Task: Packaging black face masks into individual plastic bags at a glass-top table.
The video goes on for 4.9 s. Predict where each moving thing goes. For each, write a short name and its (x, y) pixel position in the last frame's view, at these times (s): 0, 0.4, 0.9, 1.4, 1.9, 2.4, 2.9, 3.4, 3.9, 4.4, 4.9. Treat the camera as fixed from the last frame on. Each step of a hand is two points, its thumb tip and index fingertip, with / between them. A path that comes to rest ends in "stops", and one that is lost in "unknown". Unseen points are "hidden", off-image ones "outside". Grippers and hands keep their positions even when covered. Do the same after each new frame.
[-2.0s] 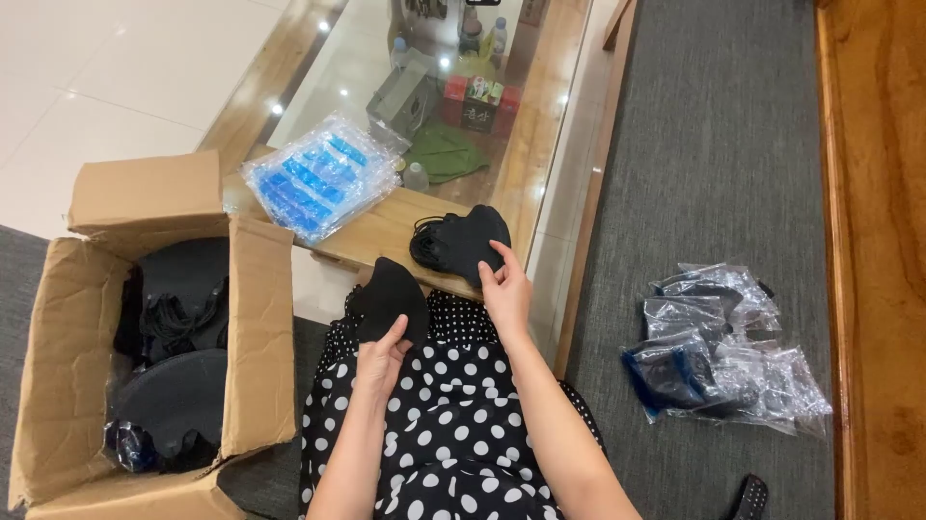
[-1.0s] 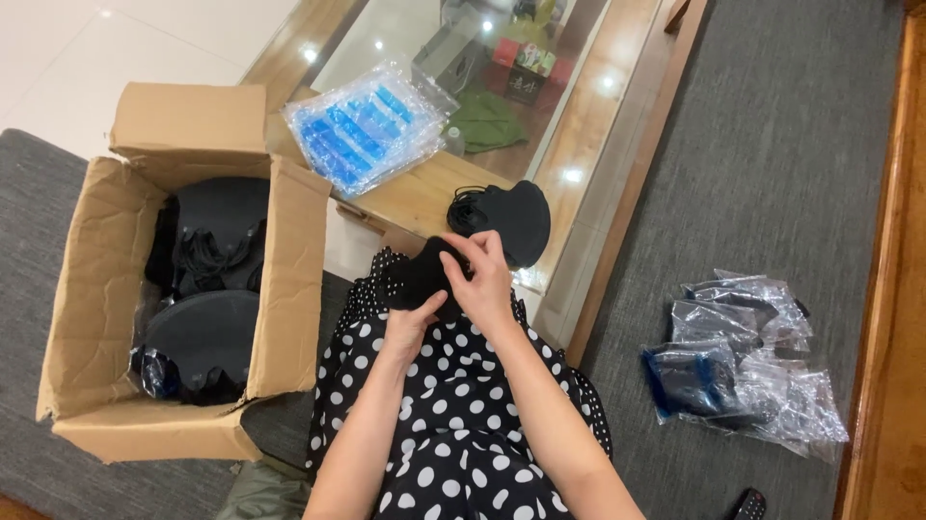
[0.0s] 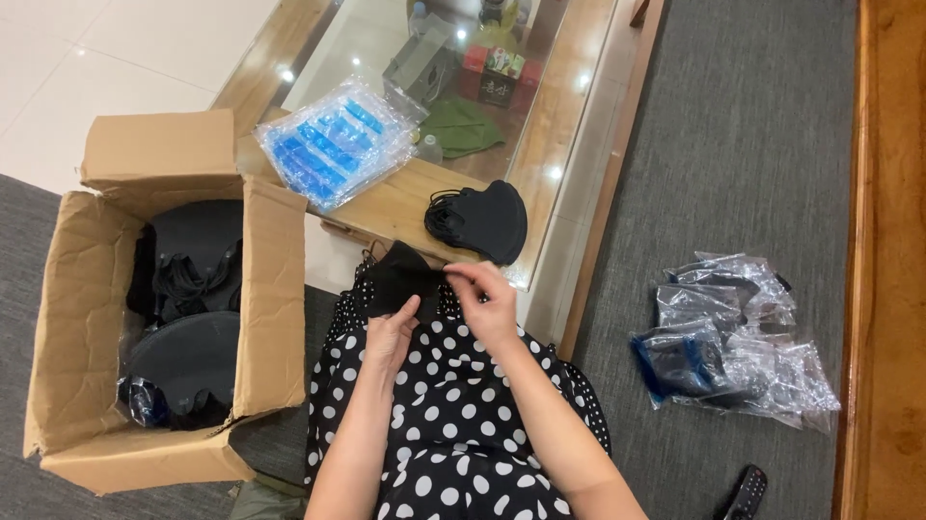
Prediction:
black face mask: (404, 279) (492, 217) (490, 219) (490, 220) (491, 219) (491, 219) (491, 219) (491, 219) (491, 219) (491, 219) hidden
black face mask: hidden (398, 282) (402, 283) (401, 284) (411, 285) (402, 284) (401, 286) (403, 283) (401, 277) (403, 278) (491, 221)
right hand: (450, 275)/(446, 270) (507, 242)/(515, 239) (505, 248)/(514, 227) (507, 246)/(515, 225) (425, 276)/(423, 251) (426, 281)/(424, 257) (425, 286)/(422, 265) (430, 294)/(436, 286) (423, 294)/(423, 288) (436, 276)/(435, 270) (508, 238)/(513, 231)

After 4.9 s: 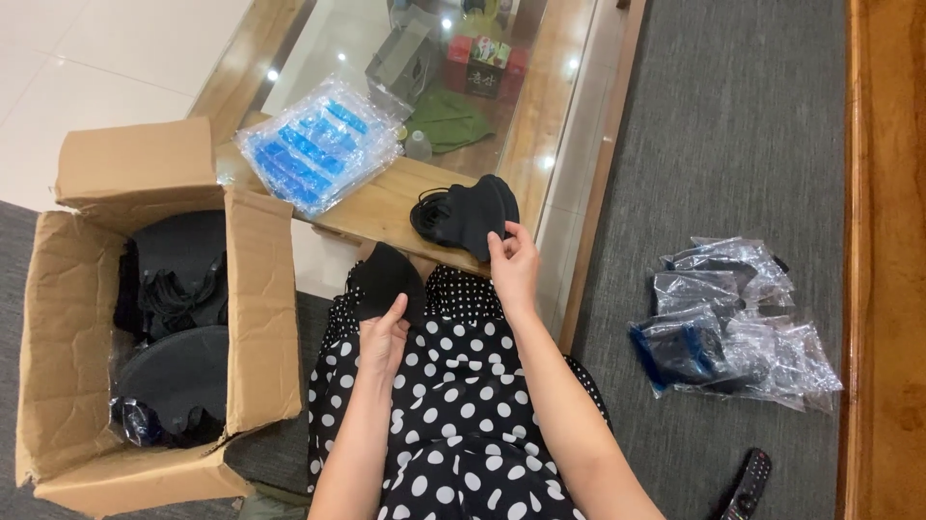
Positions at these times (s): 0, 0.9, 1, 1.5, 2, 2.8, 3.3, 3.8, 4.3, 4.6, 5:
black face mask: (388, 283) (389, 286) (389, 289) (398, 290) (386, 288) (390, 278) (477, 212) (478, 217) (477, 218) (481, 220) (490, 212)
left hand: (402, 299)/(393, 286) (405, 304)/(394, 291) (405, 301)/(395, 288) (422, 307)/(409, 288) (402, 304)/(400, 293) (407, 304)/(396, 289) (398, 303)/(396, 294) (397, 306)/(394, 299) (398, 306)/(397, 300) (403, 304)/(405, 314) (410, 295)/(409, 287)
right hand: (494, 235)/(499, 227) (497, 235)/(506, 219) (497, 236)/(505, 220) (413, 277)/(411, 257) (407, 296)/(411, 283) (423, 286)/(420, 284) (493, 236)/(497, 232) (499, 243)/(512, 216) (496, 243)/(504, 220) (500, 243)/(509, 223) (432, 285)/(437, 276)

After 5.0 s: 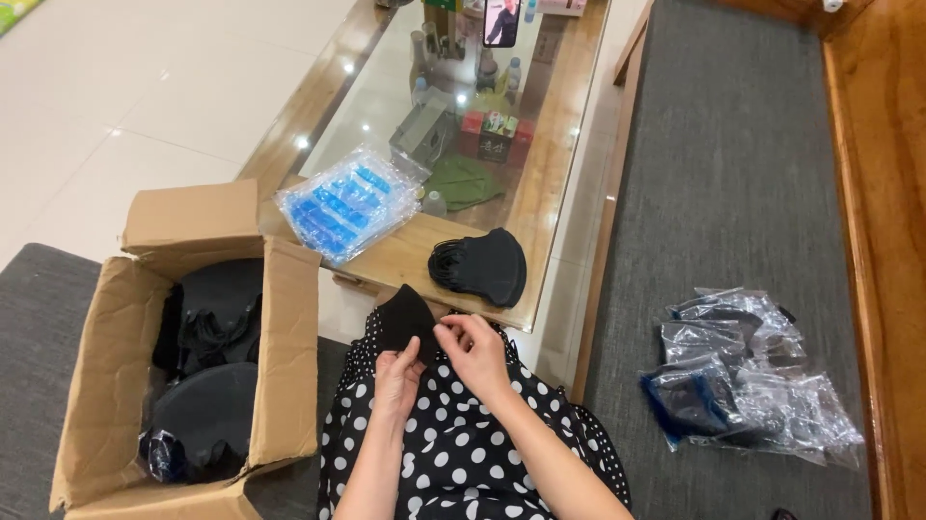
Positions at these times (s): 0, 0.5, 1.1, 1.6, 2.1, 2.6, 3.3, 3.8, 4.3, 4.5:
stack of black face masks: (480, 267) (480, 267) (477, 266) (491, 262) (514, 239) (513, 256) (504, 262) (505, 258) (497, 264) (499, 263)
black face mask: (405, 321) (435, 280) (482, 263) hidden hidden hidden hidden hidden hidden hidden
left hand: (415, 342)/(415, 334) (411, 339)/(405, 323) (408, 337)/(406, 321) (458, 277)/(441, 235) (476, 287)/(493, 232) (481, 295)/(487, 235) (469, 292)/(485, 243) (466, 288)/(499, 237) (472, 290)/(494, 234) (474, 291)/(500, 236)
right hand: (436, 331)/(441, 323) (461, 298)/(468, 287) (492, 279)/(529, 259) (486, 281)/(508, 270) (491, 288)/(500, 268) (498, 297)/(503, 270) (497, 295)/(501, 269) (498, 292)/(505, 265) (497, 296)/(505, 271) (496, 295)/(505, 272)

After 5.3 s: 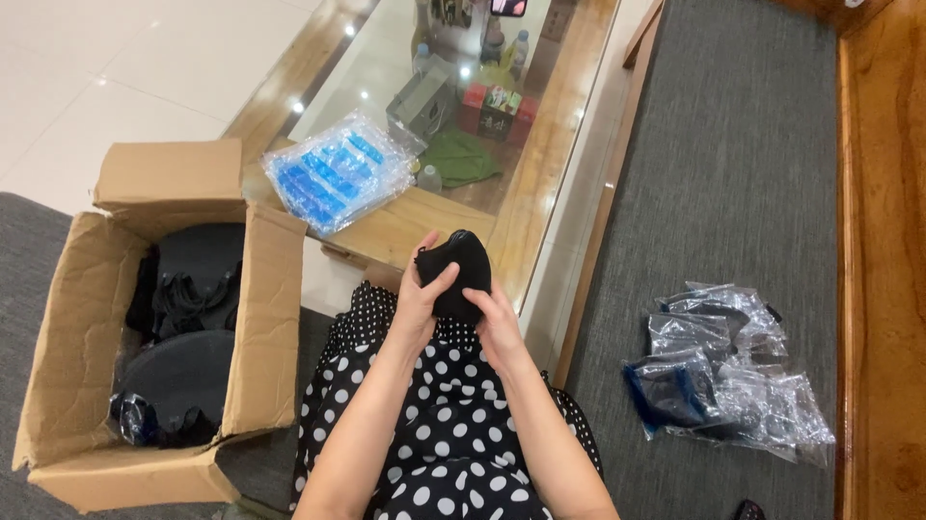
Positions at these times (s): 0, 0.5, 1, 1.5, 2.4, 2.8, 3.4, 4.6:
stack of black face masks: (454, 273) (459, 260) (491, 253) (496, 256) (494, 249) (501, 255) (501, 261) (474, 268)
clear plastic bag with blue print: hidden hidden (345, 164) (432, 197) (441, 223) (440, 224) (457, 218) (454, 257)
left hand: (456, 266)/(433, 233) (438, 238)/(439, 222) (356, 213)/(357, 190) (379, 235)/(401, 229) (455, 246)/(456, 243) (456, 246)/(455, 245) (468, 259)/(470, 256) (485, 290)/(469, 271)
right hand: (462, 290)/(465, 269) (463, 273)/(475, 260) (493, 263)/(501, 252) (498, 267)/(508, 251) (498, 255)/(506, 245) (507, 265)/(514, 258) (502, 268)/(515, 254) (509, 259)/(498, 263)

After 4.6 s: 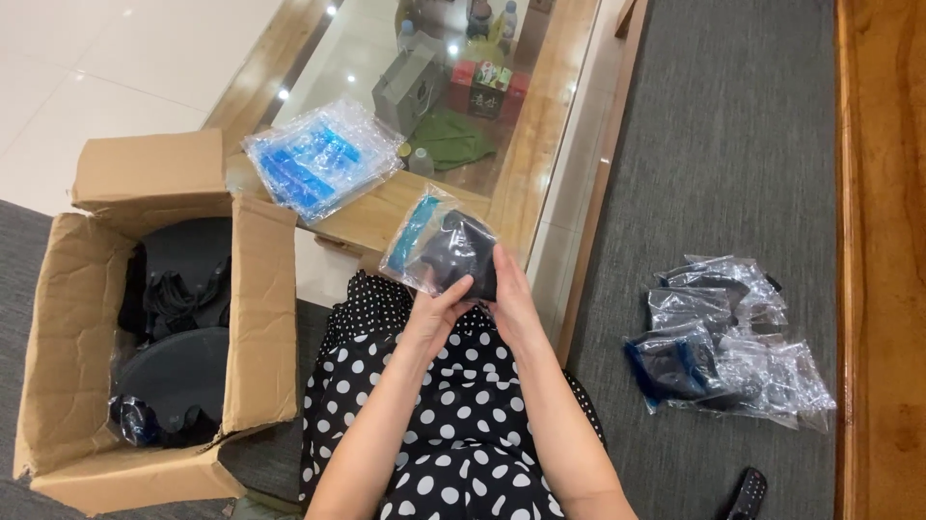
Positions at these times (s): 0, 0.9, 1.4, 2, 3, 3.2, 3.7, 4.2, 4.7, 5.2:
stack of black face masks: (460, 256) (418, 274) (499, 246) (622, 260) (669, 324) stops
clear plastic bag with blue print: (440, 246) (429, 264) (498, 238) (638, 252) (674, 322) stops
stack of black face masks: (171, 381) (171, 381) (171, 381) (171, 381) (171, 381) (171, 381) (171, 381) (188, 383) (177, 388) (108, 301)
left hand: (473, 278)/(456, 259) (409, 280)/(406, 265) (406, 301)/(405, 271) (398, 294)/(399, 272) (389, 303)/(388, 280) (411, 308)/(403, 283) (162, 348)/(150, 318) (170, 390)/(142, 349) (171, 398)/(144, 366) (132, 316)/(38, 299)
right hand: (495, 245)/(485, 250) (460, 281)/(540, 225) (480, 266)/(509, 231) (614, 261)/(653, 267) (652, 280)/(708, 280) (527, 253)/(553, 228) (463, 256)/(477, 233) (459, 259)/(470, 234) stops

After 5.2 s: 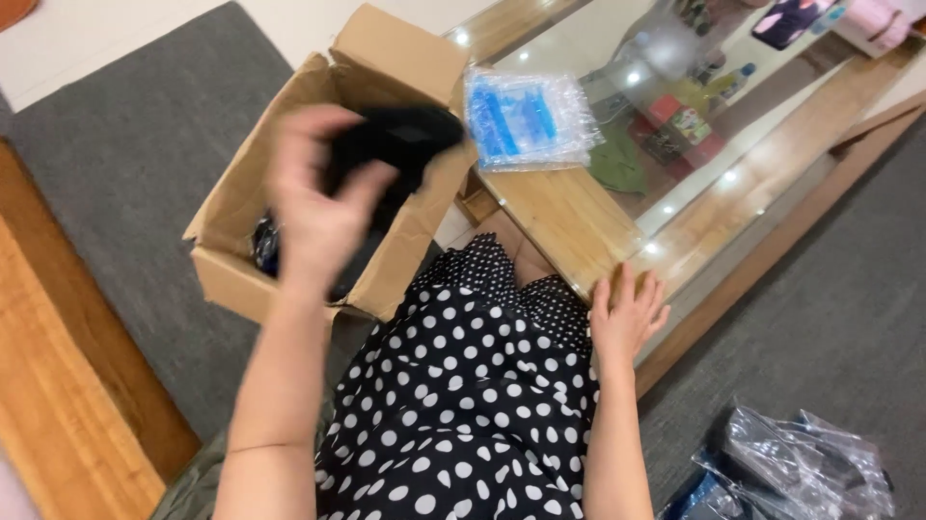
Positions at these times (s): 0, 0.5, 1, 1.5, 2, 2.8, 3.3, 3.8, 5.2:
stack of black face masks: (388, 152) (609, 294) (609, 290) (611, 268) (552, 275) (541, 265) (530, 278) (517, 267) (534, 266)
black face mask: hidden hidden hidden hidden hidden (578, 267) (633, 279) (647, 281) (642, 277)
left hand: (382, 172)/(350, 120) (604, 300)/(641, 267) (590, 288)/(629, 269) (584, 294)/(587, 244) (561, 292)/(538, 272) (545, 291)/(531, 263) (532, 297)/(527, 269) (516, 280)/(518, 266) (550, 284)/(527, 257)
right hand: (602, 281)/(625, 265) (604, 315)/(626, 291) (602, 308)/(623, 286) (609, 296)/(628, 285) (576, 292)/(616, 276) (592, 290)/(589, 293) (629, 303)/(629, 309) (630, 303)/(675, 296) (592, 284)/(601, 270)

